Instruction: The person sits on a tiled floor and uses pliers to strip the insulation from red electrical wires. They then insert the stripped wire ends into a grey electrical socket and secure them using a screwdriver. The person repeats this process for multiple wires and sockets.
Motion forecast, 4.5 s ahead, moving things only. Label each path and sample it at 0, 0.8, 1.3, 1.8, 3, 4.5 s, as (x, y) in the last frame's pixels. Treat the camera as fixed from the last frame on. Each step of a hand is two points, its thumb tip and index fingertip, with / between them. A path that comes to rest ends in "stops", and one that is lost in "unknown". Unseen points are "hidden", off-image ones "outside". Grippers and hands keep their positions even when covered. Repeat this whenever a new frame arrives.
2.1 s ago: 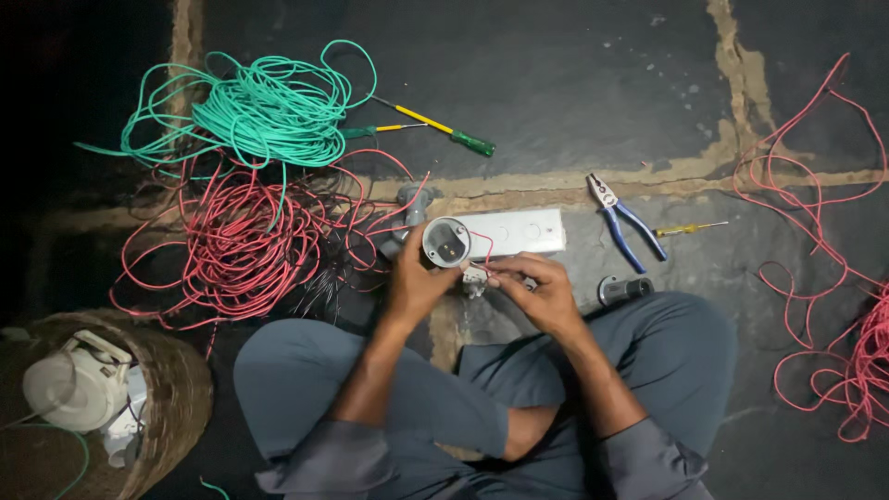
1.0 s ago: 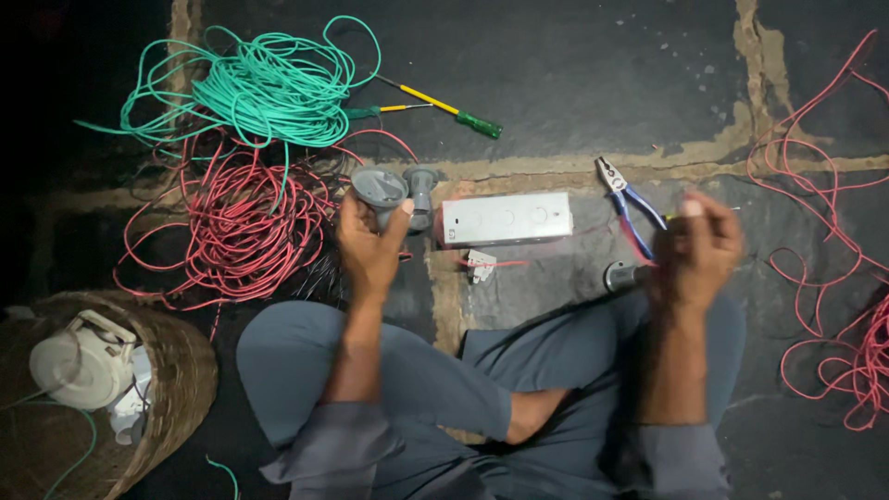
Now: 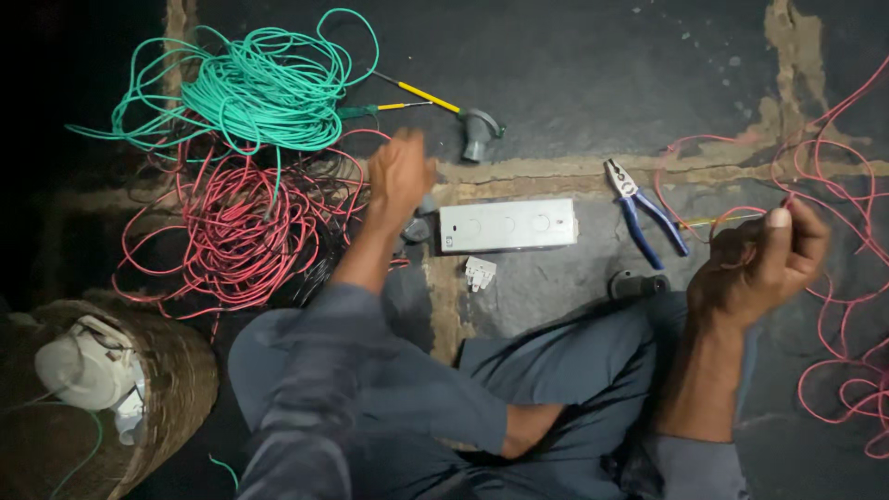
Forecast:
grey bulb socket: hidden (423, 245) (456, 258) (468, 263) (467, 273) (453, 271)
short red wire: (685, 222) (623, 170) (605, 233) (613, 233) (615, 235) (608, 244)
left hand: (437, 165)/(420, 149) (435, 251)/(414, 193) (458, 276)/(456, 224) (467, 282)/(471, 229) (467, 288)/(464, 270) (443, 240)/(460, 245)
right hand: (780, 214)/(783, 215) (630, 221)/(642, 200) (514, 268)/(507, 255) (505, 276)/(496, 260) (514, 262)/(509, 248) (492, 275)/(489, 260)

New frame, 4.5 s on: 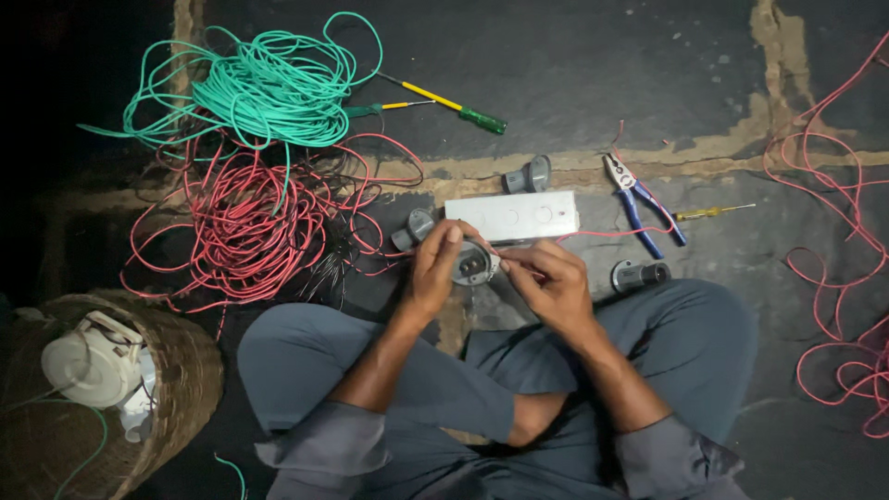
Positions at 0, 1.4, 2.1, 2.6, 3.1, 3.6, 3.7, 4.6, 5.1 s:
grey bulb socket: (471, 262) (460, 277) (453, 309) (452, 311) (453, 310) (454, 310) (454, 310) (454, 304) (463, 303)
short red wire: (625, 232) (593, 247) (588, 241) (574, 232) (575, 232) (576, 232) (576, 232) (574, 239) (579, 230)
left hand: (460, 232)/(476, 238) (424, 224)/(486, 264) (427, 233)/(482, 300) (431, 232)/(472, 298) (436, 231)/(474, 295) (439, 231)/(472, 295) (439, 231)/(473, 295) (433, 230)/(477, 292) (441, 233)/(480, 287)
right hand: (509, 266)/(505, 251) (492, 305)/(489, 290) (498, 329)/(493, 310) (490, 337)/(481, 316) (491, 338)/(480, 312) (490, 336)/(477, 307) (490, 336)/(477, 309) (491, 338)/(476, 312) (493, 327)/(476, 303)

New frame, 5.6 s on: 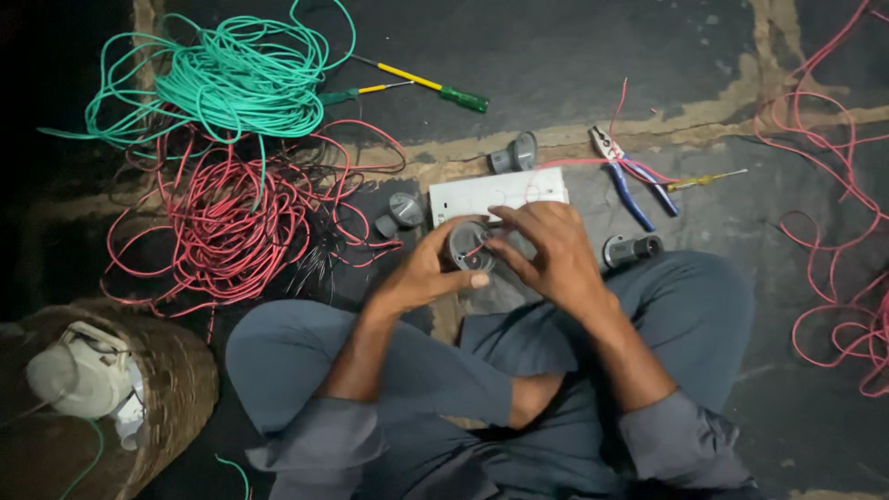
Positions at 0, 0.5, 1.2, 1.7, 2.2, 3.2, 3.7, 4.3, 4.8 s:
grey bulb socket: (468, 247) (443, 208) (459, 216) (470, 229) stops
short red wire: (569, 161) (461, 83) (445, 79) (451, 75) stops
translucent yellow tester screwdriver: (702, 179) (640, 166) (559, 149) (498, 188) (496, 193) (490, 200) stops
left hand: (482, 283)/(484, 223) (477, 240)/(437, 182) (485, 247)/(461, 182) (487, 252)/(475, 190) (484, 254)/(473, 193) (484, 256)/(475, 194) (483, 256)/(475, 196) stops
right hand: (494, 250)/(497, 210) (690, 146)/(695, 141) (561, 163)/(611, 100) (507, 205)/(522, 159) (507, 203)/(521, 171) (497, 215)/(495, 181) stops

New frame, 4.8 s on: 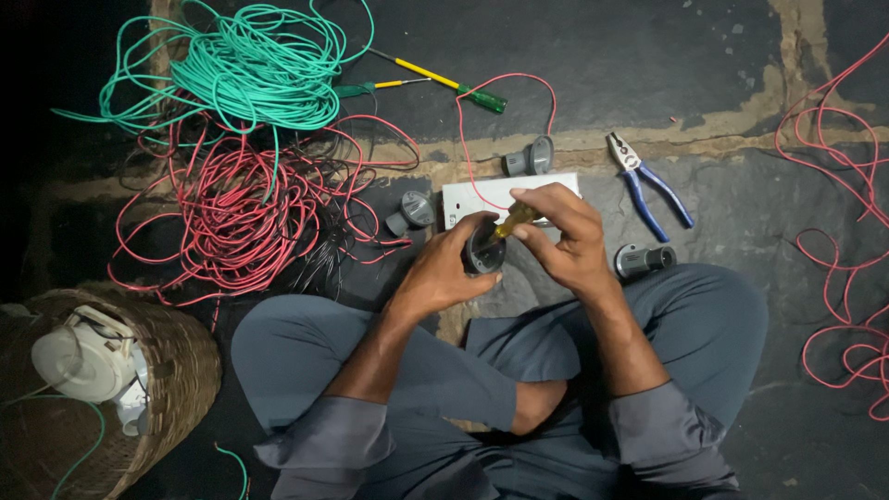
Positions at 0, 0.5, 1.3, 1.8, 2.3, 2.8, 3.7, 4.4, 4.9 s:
grey bulb socket: (483, 249) (483, 249) (484, 250) (482, 251) (483, 250) (483, 252) (483, 250) (475, 241) (467, 235)
left hand: (497, 276)/(490, 215) (497, 276)/(490, 215) (497, 278)/(490, 214) (492, 274)/(489, 213) (493, 274)/(488, 213) (495, 274)/(489, 217) (492, 274)/(488, 216) (493, 265)/(479, 206) (490, 252)/(463, 198)
right hand: (515, 228)/(516, 193) (518, 227)/(515, 192) (512, 228)/(515, 195) (515, 229)/(511, 200) (510, 232)/(508, 201) (510, 229)/(510, 197) (508, 243)/(500, 213) (509, 224)/(518, 186) (505, 221)/(527, 185)

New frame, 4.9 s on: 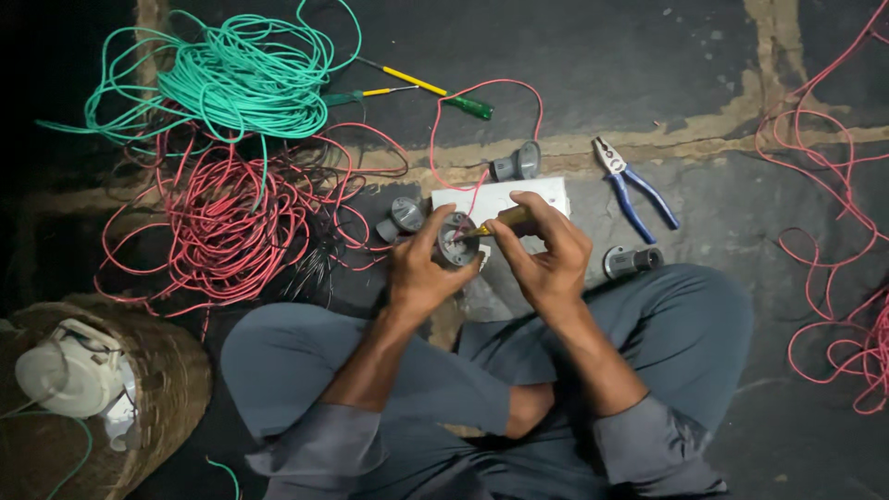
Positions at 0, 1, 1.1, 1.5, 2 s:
left hand: (481, 257)/(453, 203) (482, 266)/(472, 204) stops

